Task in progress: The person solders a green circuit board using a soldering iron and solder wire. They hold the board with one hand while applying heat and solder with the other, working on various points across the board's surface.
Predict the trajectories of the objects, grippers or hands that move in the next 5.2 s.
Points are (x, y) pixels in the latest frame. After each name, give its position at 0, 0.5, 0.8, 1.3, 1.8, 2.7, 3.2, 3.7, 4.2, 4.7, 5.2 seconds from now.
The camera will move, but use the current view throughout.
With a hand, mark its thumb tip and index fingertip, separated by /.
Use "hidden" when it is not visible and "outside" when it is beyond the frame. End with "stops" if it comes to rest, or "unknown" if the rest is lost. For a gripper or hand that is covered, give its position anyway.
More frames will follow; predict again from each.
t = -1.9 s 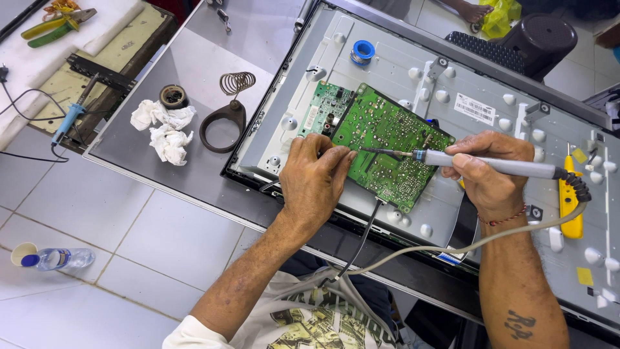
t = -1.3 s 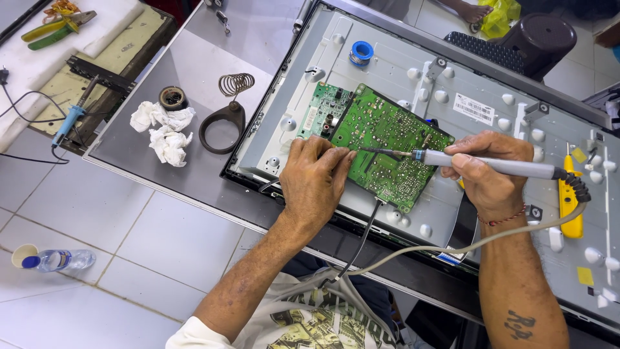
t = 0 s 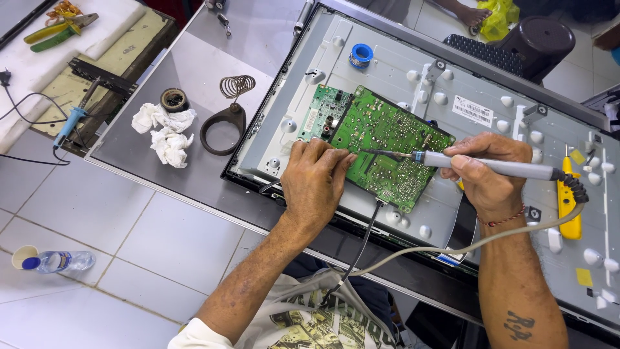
left hand: (353, 154)/(345, 154) (355, 154)/(345, 155) (354, 154)/(345, 154) (338, 150)/(332, 152) (346, 152)/(347, 143) (347, 153)/(344, 149) stops

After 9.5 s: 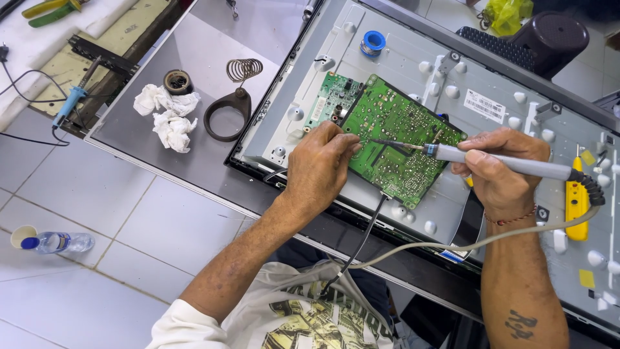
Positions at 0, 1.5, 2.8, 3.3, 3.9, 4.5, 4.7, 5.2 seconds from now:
grey soldering iron: (486, 160) (485, 160) (487, 159) (492, 159) (491, 160) (496, 160) (497, 160) (509, 156)
thin strand of solder wire: (364, 142) (364, 142) (354, 137) stops
left hand: (358, 143)/(354, 140) (358, 143)/(356, 138) (343, 143)/(346, 129) (343, 144)/(344, 131) stops
right hand: (469, 154)/(466, 142) (468, 153)/(463, 141) (468, 155)/(465, 142) (473, 153)/(469, 141) (472, 154)/(467, 142) (477, 154)/(472, 142) (481, 155)/(476, 142) (495, 151)/(489, 139)

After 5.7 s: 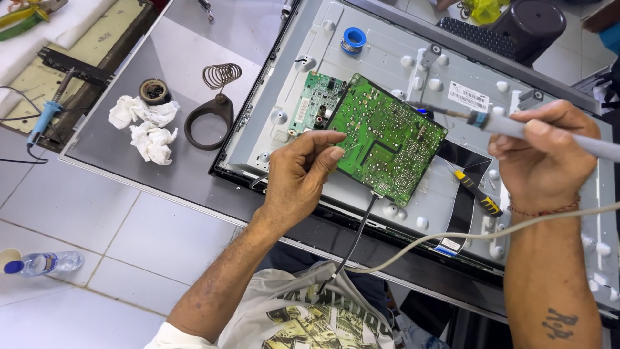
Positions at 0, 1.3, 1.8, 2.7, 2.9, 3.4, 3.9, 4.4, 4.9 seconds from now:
grey soldering iron: (541, 135) (497, 162) (511, 173) (479, 193) (479, 193) stops
thin strand of solder wire: (349, 148) (369, 134) (344, 130) (359, 136) (361, 137) (364, 133) stops
left hand: (340, 150)/(343, 139) (356, 144)/(362, 134) (335, 137)/(338, 125) (352, 141)/(353, 129) (355, 143)/(357, 130) (355, 142)/(358, 129) stops
right hand: (525, 131)/(516, 116) (478, 154)/(477, 143) (495, 165)/(493, 151) (472, 183)/(472, 173) (470, 180)/(472, 171) (463, 177)/(466, 167) stops

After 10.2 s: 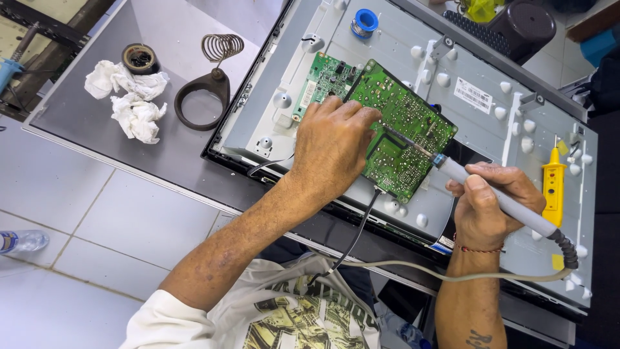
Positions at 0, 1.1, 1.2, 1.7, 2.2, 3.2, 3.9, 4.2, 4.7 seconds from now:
thin strand of solder wire: (381, 123) (381, 123) (382, 124) (376, 127) (292, 216) (290, 220) stops
left hand: (371, 132)/(377, 116) (370, 130)/(377, 118) (371, 132)/(378, 119) (369, 133)/(376, 118) (345, 112)/(344, 98) (345, 127)/(345, 113) stops

